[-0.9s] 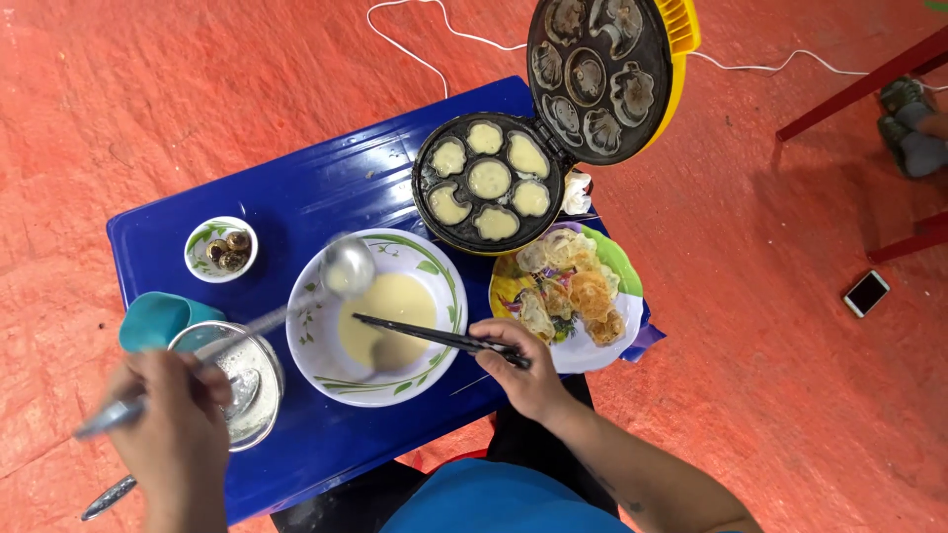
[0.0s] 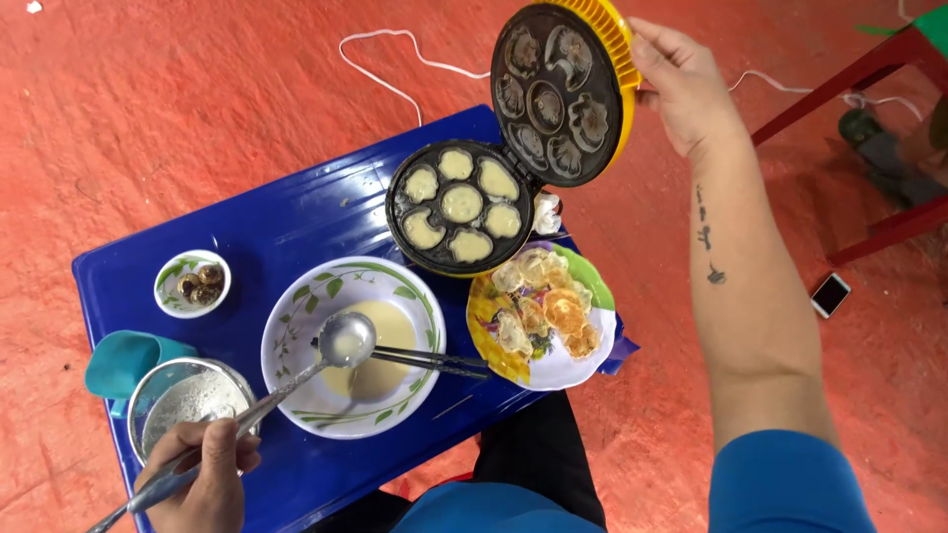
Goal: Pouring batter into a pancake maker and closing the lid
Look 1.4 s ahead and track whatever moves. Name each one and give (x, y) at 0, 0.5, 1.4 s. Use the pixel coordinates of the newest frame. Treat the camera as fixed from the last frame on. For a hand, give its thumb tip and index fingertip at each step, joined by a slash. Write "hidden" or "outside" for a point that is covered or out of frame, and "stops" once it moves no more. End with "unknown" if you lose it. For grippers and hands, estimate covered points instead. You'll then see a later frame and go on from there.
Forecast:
yellow pancake maker lid: (560, 92) (514, 118) (453, 187)
left hand: (222, 411)/(230, 436) (249, 415)/(253, 439) (263, 420)/(255, 449)
right hand: (633, 42)/(622, 24) (531, 109)/(530, 57) (418, 268)/(373, 199)

